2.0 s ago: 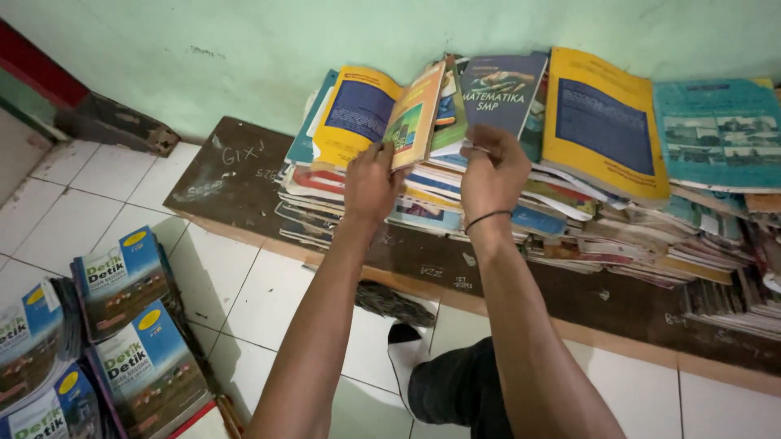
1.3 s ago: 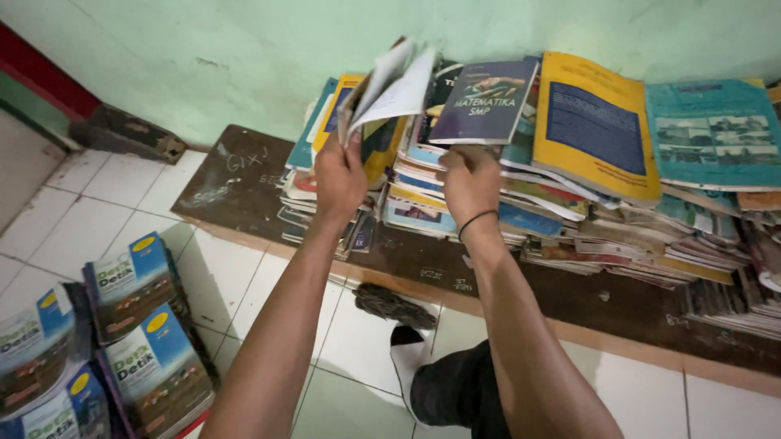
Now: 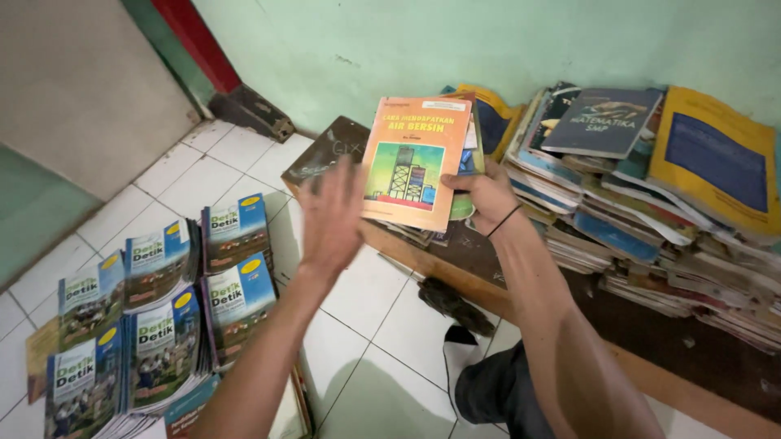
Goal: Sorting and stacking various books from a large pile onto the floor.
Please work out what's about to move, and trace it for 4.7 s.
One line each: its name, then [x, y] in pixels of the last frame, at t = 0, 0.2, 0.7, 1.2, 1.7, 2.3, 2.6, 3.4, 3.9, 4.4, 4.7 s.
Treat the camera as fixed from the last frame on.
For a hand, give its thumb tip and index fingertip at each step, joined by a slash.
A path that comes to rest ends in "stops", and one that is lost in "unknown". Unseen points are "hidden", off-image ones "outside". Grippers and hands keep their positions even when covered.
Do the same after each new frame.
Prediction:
orange 'Air Bersih' book with thin books bunched under it: [415, 162] [380, 181] [266, 246] [186, 306] [173, 341] [189, 355] [207, 361] [270, 391] [269, 383] stops
left hand: [347, 220]/[360, 168] [302, 219]/[307, 204] [238, 260]/[246, 258] [165, 328]/[169, 326] [153, 359]/[146, 359] [174, 373]/[166, 373] [194, 380]/[190, 377] [257, 415]/[245, 408] [266, 405]/[246, 401] [260, 402]/[236, 396] [254, 402]/[232, 396]
right hand: [441, 184]/[457, 165] [410, 200]/[426, 176] [297, 254]/[308, 229] [220, 309]/[229, 283] [194, 348]/[202, 326] [209, 361]/[216, 342] [218, 373]/[234, 351] [276, 405]/[297, 389] [278, 390]/[296, 372] [278, 391]/[294, 367] [282, 389]/[294, 365]

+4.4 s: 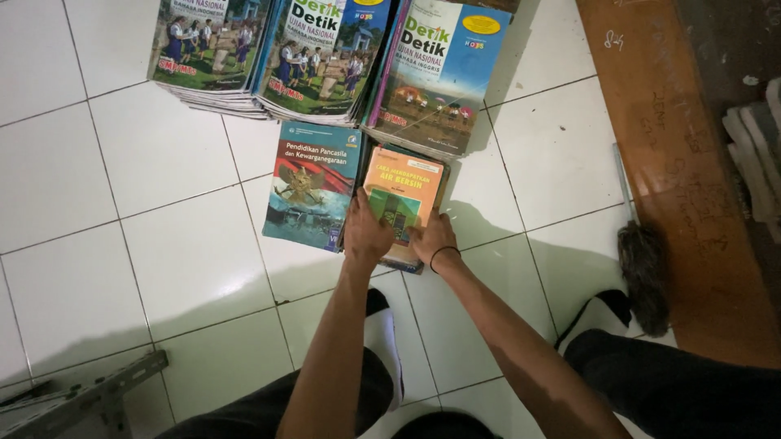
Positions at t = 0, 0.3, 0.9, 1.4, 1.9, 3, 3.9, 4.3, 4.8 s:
orange 'Air Bersih' book with thin books bunched under it: [398, 204] [398, 204] [396, 240] stops
left hand: [383, 223]/[360, 192] [379, 221]/[359, 191] [377, 213]/[362, 178] [400, 209]/[396, 180] [600, 233]/[613, 178] outside outside outside unknown
right hand: [406, 228]/[432, 212] [410, 228]/[432, 210] [423, 218]/[440, 204] [467, 229]/[490, 205] outside outside outside outside outside

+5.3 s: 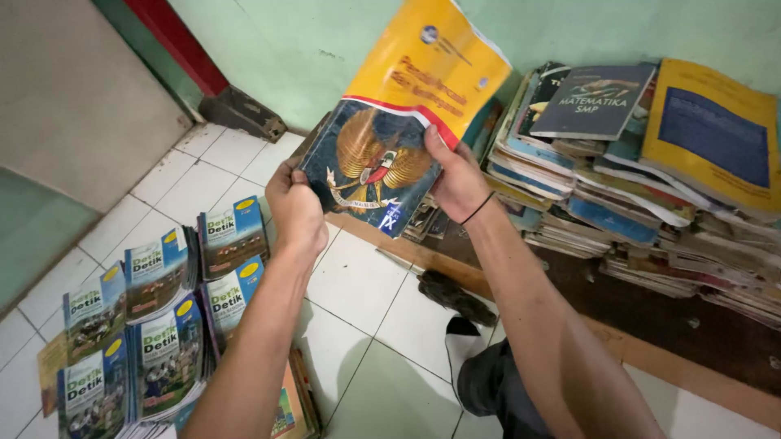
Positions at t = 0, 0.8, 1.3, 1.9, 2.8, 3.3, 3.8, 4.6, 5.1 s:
yellow and navy Pancasila IX textbook: [400, 122] [297, 173] [231, 228] [183, 336] [205, 429] [237, 427] [233, 415] [233, 413] [241, 413]
left hand: [292, 170]/[311, 163] [254, 226]/[241, 216] [200, 275]/[188, 268] [159, 376]/[150, 375] outside outside outside [248, 427]/[226, 419] [258, 433]/[236, 421]
right hand: [425, 124]/[419, 125] [297, 182]/[312, 182] [218, 240]/[232, 234] [171, 325]/[184, 322] [199, 414]/[217, 408] [239, 412]/[261, 405] [239, 403]/[255, 398] [257, 437]/[244, 404] [278, 437]/[248, 407]

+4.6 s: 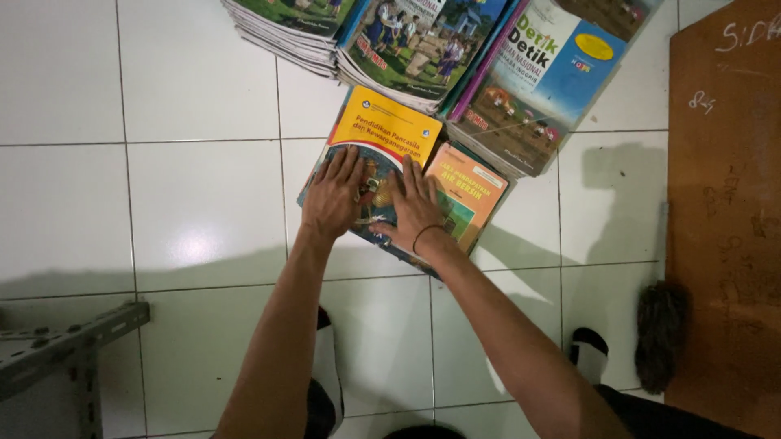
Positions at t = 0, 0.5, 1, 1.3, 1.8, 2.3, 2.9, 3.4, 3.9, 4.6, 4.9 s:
left hand: [370, 195]/[361, 159] [364, 202]/[360, 163] [369, 203]/[359, 166] [351, 219]/[355, 162] [349, 220]/[354, 164] [353, 211]/[362, 165] [353, 220]/[366, 182] [420, 216]/[459, 162] outside outside outside
right hand: [372, 222]/[391, 171] [381, 241]/[387, 175] [381, 242]/[386, 177] [373, 241]/[383, 171] [372, 243]/[383, 173] [366, 235]/[379, 178] [528, 206]/[550, 165] outside outside outside outside

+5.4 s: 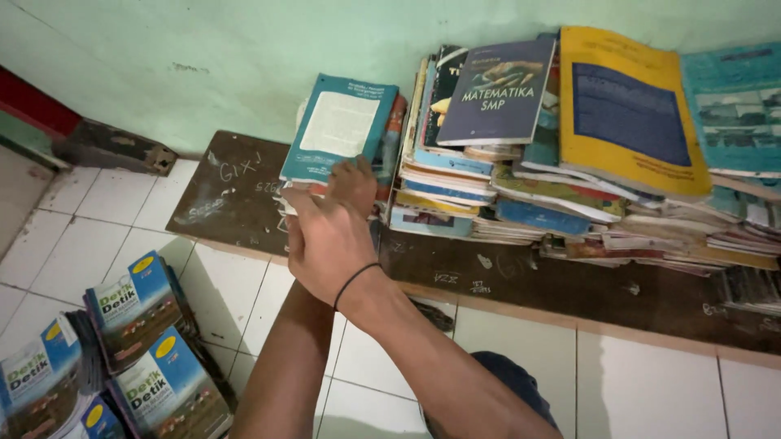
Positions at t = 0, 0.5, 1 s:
teal Pancasila textbook with white panel on back: [340, 127] [310, 115] [231, 196]
left hand: [364, 195]/[353, 163] [271, 159]/[271, 153] [120, 229]/[146, 219]
right hand: [294, 225]/[286, 199] [304, 222]/[292, 210] [271, 240]/[289, 230]

